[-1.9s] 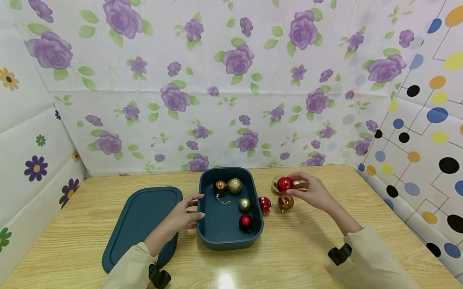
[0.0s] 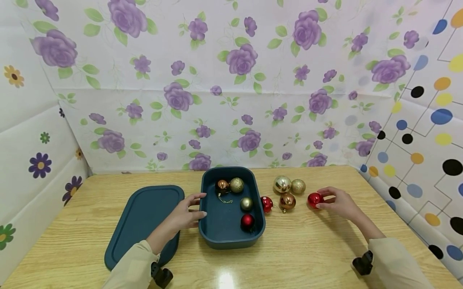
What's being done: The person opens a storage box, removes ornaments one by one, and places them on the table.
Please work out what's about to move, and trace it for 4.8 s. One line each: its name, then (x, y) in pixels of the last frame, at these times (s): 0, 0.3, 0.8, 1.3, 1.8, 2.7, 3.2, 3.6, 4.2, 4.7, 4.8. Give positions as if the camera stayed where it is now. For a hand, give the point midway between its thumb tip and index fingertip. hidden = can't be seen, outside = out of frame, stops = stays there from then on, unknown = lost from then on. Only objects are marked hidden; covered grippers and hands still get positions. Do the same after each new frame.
glittery gold ornament: (237, 185) (237, 185) (237, 185) (237, 185) (237, 185) (235, 185) (235, 185) (238, 185) (258, 183) (289, 197) (292, 200)
right hand: (312, 197) (313, 195) (298, 185) (262, 180) (239, 177) (232, 183) (233, 183) (236, 183) (257, 181) (288, 194) (291, 198)

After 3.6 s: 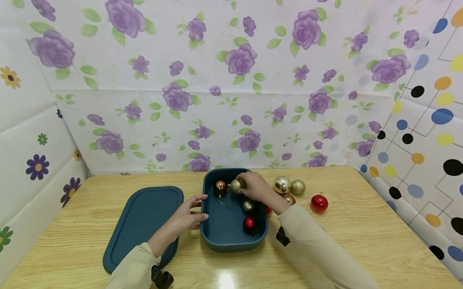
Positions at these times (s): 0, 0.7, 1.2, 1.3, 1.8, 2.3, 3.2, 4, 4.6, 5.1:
glittery gold ornament: (237, 186) (258, 184) (289, 198) (292, 201) (300, 215) (302, 218) (297, 217) stops
right hand: (235, 183) (256, 182) (288, 195) (291, 199) (299, 211) (300, 214) (301, 210) (258, 201) (237, 216) (239, 222)

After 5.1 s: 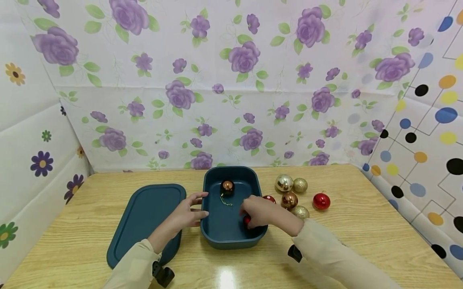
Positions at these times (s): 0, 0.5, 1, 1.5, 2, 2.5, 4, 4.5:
matte red ornament: (247, 220) (247, 218) (251, 207) (279, 200) (308, 201) (324, 210) (327, 216) (328, 216)
right hand: (241, 219) (241, 219) (246, 205) (275, 197) (303, 198) (318, 204) (321, 211) (324, 209)

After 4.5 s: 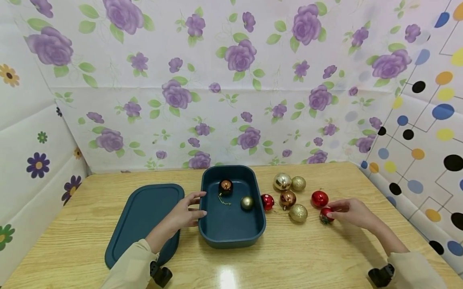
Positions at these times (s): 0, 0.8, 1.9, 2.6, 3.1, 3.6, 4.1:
matte gold ornament: (247, 203) (247, 203) (247, 203) (245, 204) (242, 203) (250, 198) (275, 199)
right hand: (322, 208) (291, 188) (237, 196) (242, 197) (239, 203) (245, 197) (271, 197)

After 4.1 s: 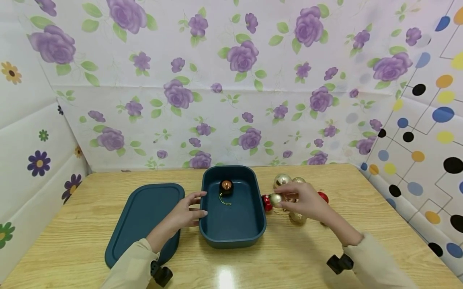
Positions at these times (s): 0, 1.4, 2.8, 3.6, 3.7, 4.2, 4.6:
matte gold ornament: (276, 200) (301, 231) stops
right hand: (272, 198) (295, 226) (300, 223) (261, 192) (254, 188) (231, 182) (225, 182)

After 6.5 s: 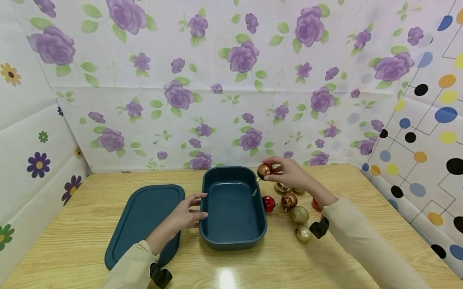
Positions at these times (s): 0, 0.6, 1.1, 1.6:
small shiny copper ornament: (264, 170) (306, 170) (319, 182) (319, 185)
right hand: (260, 170) (301, 169) (313, 178) (313, 181)

